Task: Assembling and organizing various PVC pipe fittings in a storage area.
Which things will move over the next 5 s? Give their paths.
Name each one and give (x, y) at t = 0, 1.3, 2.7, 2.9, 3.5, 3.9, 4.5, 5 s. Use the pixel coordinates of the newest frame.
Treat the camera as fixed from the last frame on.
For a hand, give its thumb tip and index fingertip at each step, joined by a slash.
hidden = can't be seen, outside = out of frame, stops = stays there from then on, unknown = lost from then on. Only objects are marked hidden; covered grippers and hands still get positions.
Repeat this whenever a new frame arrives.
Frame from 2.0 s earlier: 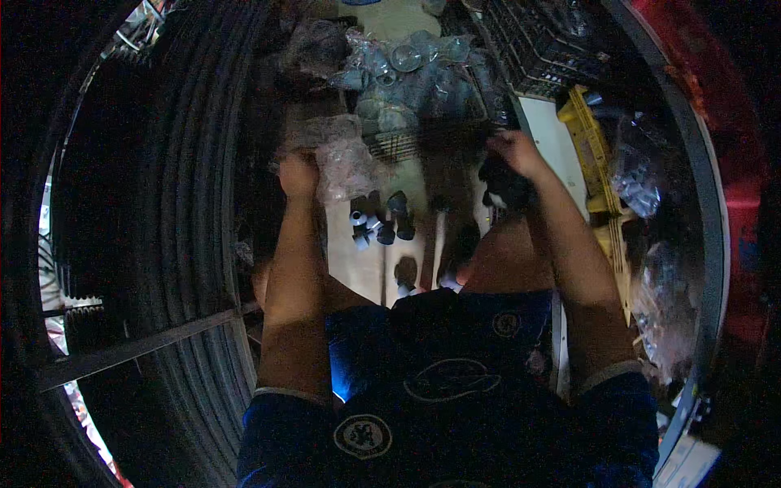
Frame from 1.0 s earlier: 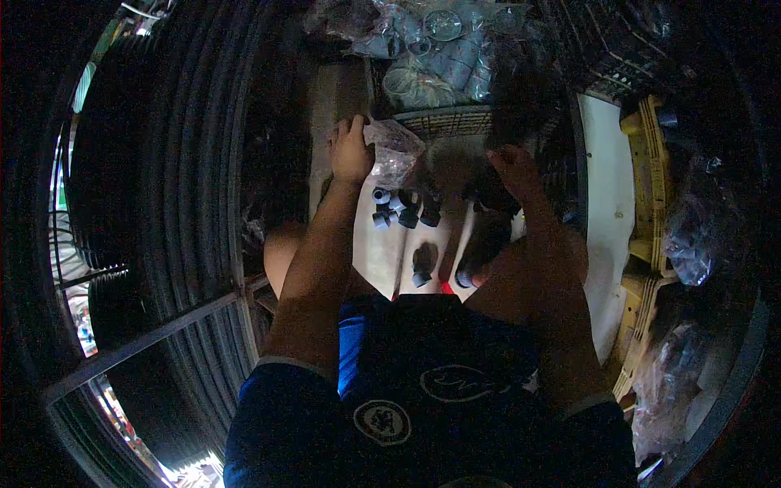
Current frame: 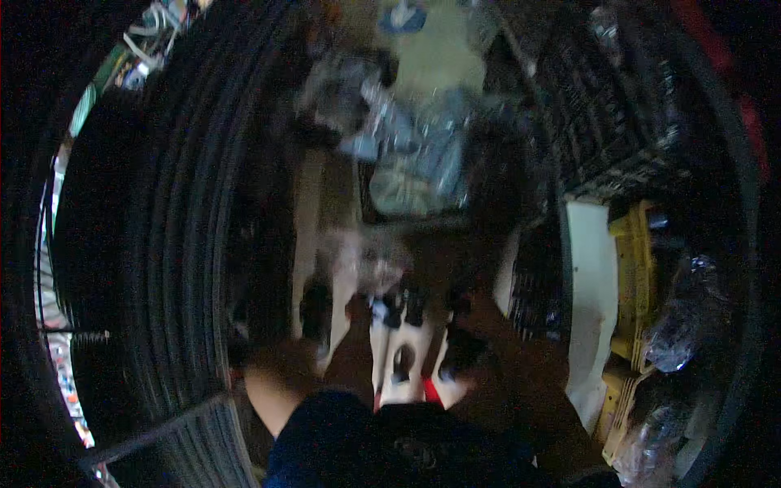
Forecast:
black cloth with white stripe: (459, 299) (483, 340) (419, 344) (424, 348) (411, 340) (416, 355) (424, 336) (423, 349)
gray PVC reducer fitting: (370, 304) outside outside outside outside outside outside outside
left hand: (388, 306)/(381, 298) (360, 332)/(393, 316) (403, 328)/(407, 316) (418, 350)/(402, 329) (401, 302)/(425, 311) (412, 312)/(423, 332) (418, 318)/(408, 303) (393, 306)/(411, 327)
right hand: (469, 323)/(473, 308) (529, 337)/(500, 315) (416, 334)/(423, 314) (418, 319)/(411, 314) (412, 349)/(412, 337) (410, 364)/(409, 337) (436, 305)/(424, 300) (409, 348)/(415, 325)

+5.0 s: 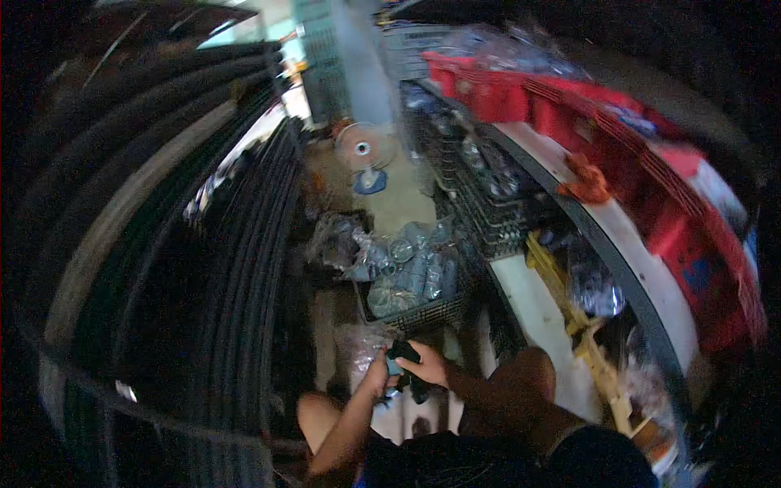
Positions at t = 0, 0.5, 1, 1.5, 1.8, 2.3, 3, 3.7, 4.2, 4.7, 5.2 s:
black cloth with white stripe: (408, 361) (419, 361) (409, 350) (413, 349) (408, 354) (419, 357) (423, 355) (441, 335) (419, 322) (408, 327) (401, 346)
gray PVC reducer fitting: (393, 364) (396, 347) (395, 358) (405, 367) (404, 361) (404, 350) (408, 359) (417, 351) (397, 343) (393, 344) (389, 360)
left hand: (382, 347)/(398, 362) (414, 347)/(406, 334) (392, 351)/(398, 351) (397, 354)/(410, 356) (397, 349)/(404, 351) (414, 353)/(407, 344) (423, 363)/(412, 340) (413, 347)/(409, 342) (386, 338)/(398, 340) (381, 338)/(394, 339) (401, 366)/(393, 353)
right hand: (397, 359)/(398, 348) (434, 336)/(430, 331) (401, 350)/(401, 343) (405, 348)/(410, 344) (402, 353)/(400, 353) (415, 335)/(406, 344) (421, 336)/(415, 344) (437, 318)/(434, 315) (424, 324)/(430, 313) (417, 341)/(414, 318) (399, 357)/(395, 337)

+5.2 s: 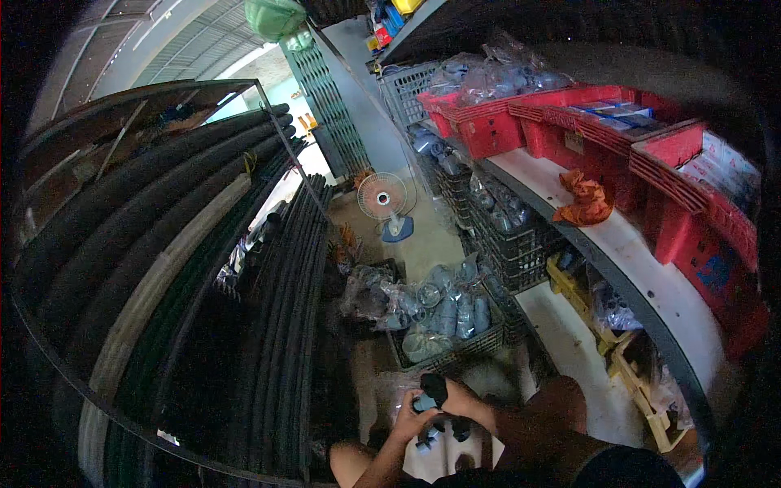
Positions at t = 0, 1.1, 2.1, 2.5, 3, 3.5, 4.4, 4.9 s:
black cloth with white stripe: (433, 388) (454, 386) (442, 420) (418, 395) (420, 412) (404, 400) (342, 370) (348, 375)
gray PVC reducer fitting: (423, 403) (440, 394) (445, 400) (435, 385) (425, 395) (425, 396) (415, 385) hidden
left hand: (436, 407)/(427, 395) (431, 391)/(431, 397) (457, 410)/(445, 386) (420, 400)/(417, 384) (413, 397)/(419, 399) (411, 400)/(412, 402) (336, 366)/(345, 364) (338, 371)/(346, 370)
right hand: (432, 399)/(427, 381) (449, 402)/(441, 388) (445, 397)/(440, 379) (444, 378)/(442, 371) (434, 398)/(435, 387) (438, 386)/(440, 387) (421, 380)/(421, 374) (424, 400)/(417, 377)

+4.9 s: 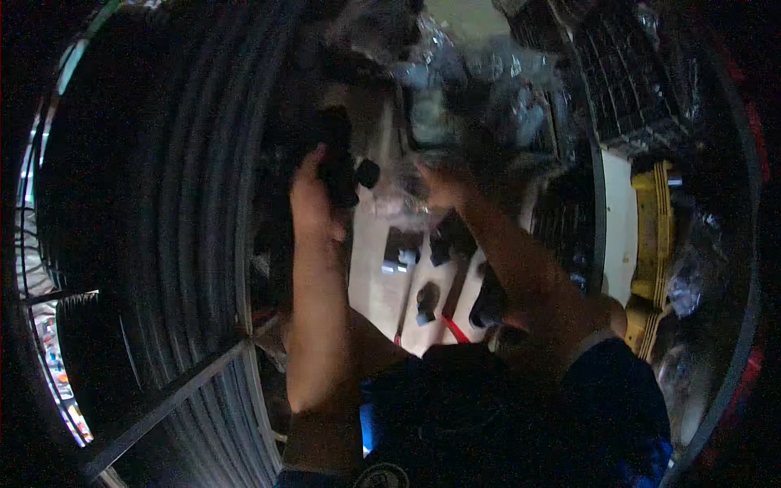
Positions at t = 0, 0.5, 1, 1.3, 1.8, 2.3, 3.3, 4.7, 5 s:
black cloth with white stripe: (338, 159) (349, 170) (389, 149) (384, 154) (491, 278) (447, 259) (456, 270) (447, 258) (445, 246)
gray PVC reducer fitting: (426, 311) (426, 311) (463, 278) (465, 232) (574, 303) (527, 308) (516, 273) (508, 287) (512, 289)
left hand: (322, 151)/(334, 147) (339, 152)/(353, 145) (365, 139)/(381, 132) (355, 151)/(375, 145) (481, 283)/(487, 260) (450, 254)/(456, 246) (466, 254)/(464, 259) (469, 269)/(462, 266) (467, 251)/(455, 252)
right hand: (424, 209)/(420, 167) (433, 268)/(432, 261) (465, 277)/(459, 284) (436, 251)/(438, 231) (541, 267)/(551, 242) (496, 280)/(499, 246) (501, 237)/(512, 242) (490, 256)/(481, 265) (479, 266)/(491, 239)

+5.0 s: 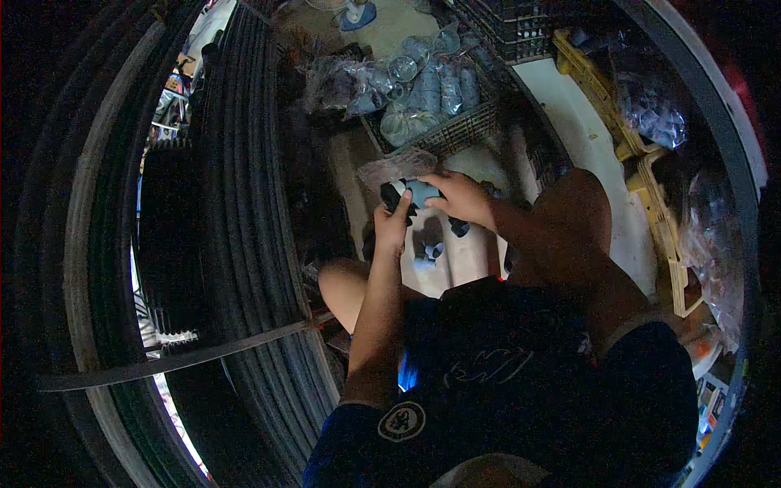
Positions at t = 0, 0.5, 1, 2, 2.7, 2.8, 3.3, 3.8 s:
black cloth with white stripe: (395, 198) (389, 195) (379, 185) (381, 208) (388, 191) (388, 194) (400, 188) (427, 179)
gray PVC reducer fitting: (421, 193) (415, 183) (416, 173) (425, 152) (417, 196) (414, 200) (422, 196) hidden
left hand: (410, 193)/(409, 200) (403, 189)/(399, 205) (375, 192)/(381, 198) (350, 193)/(359, 200) (407, 201)/(400, 184) (404, 197)/(390, 177) (407, 203)/(406, 179) (427, 189)/(410, 166)
right hand: (425, 199)/(424, 178) (424, 180)/(427, 169) (433, 166)/(434, 175) (443, 142)/(437, 142) (429, 177)/(418, 182) (428, 179)/(418, 183) (428, 208)/(419, 182) (444, 183)/(435, 175)

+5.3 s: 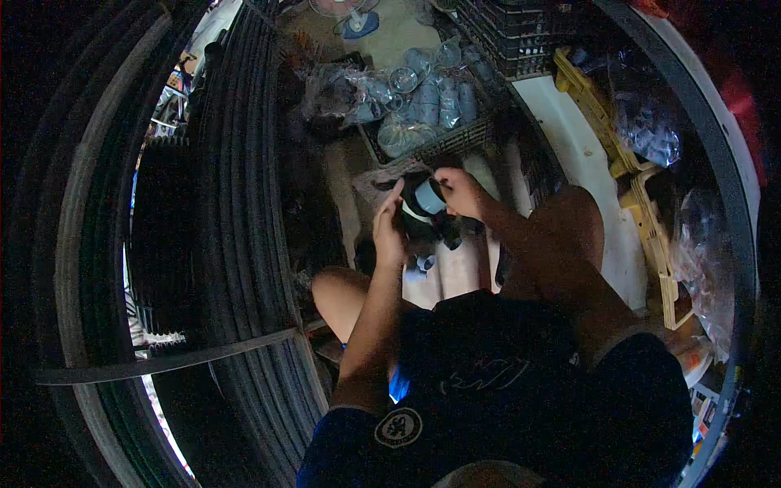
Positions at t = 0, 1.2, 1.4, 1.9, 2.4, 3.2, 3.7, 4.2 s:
black cloth with white stripe: (416, 210) (420, 217) (422, 211) (402, 194) (402, 190) (338, 212) (343, 214) (337, 217)
gray PVC reducer fitting: (431, 195) (430, 206) (435, 208) (421, 207) (433, 205) hidden hidden hidden
left hand: (397, 201)/(409, 184) (403, 196)/(420, 196) (413, 202)/(414, 199) (396, 198)/(404, 191) (383, 193)/(388, 184) (330, 222)/(333, 208) (334, 222)/(338, 206) (323, 225)/(332, 208)
right hand: (440, 187)/(434, 185) (436, 223)/(421, 190) (436, 224)/(430, 193) (421, 221)/(421, 206) (445, 215)/(437, 192) (404, 178)/(406, 154) (396, 200)/(400, 178) (453, 202)/(457, 200)

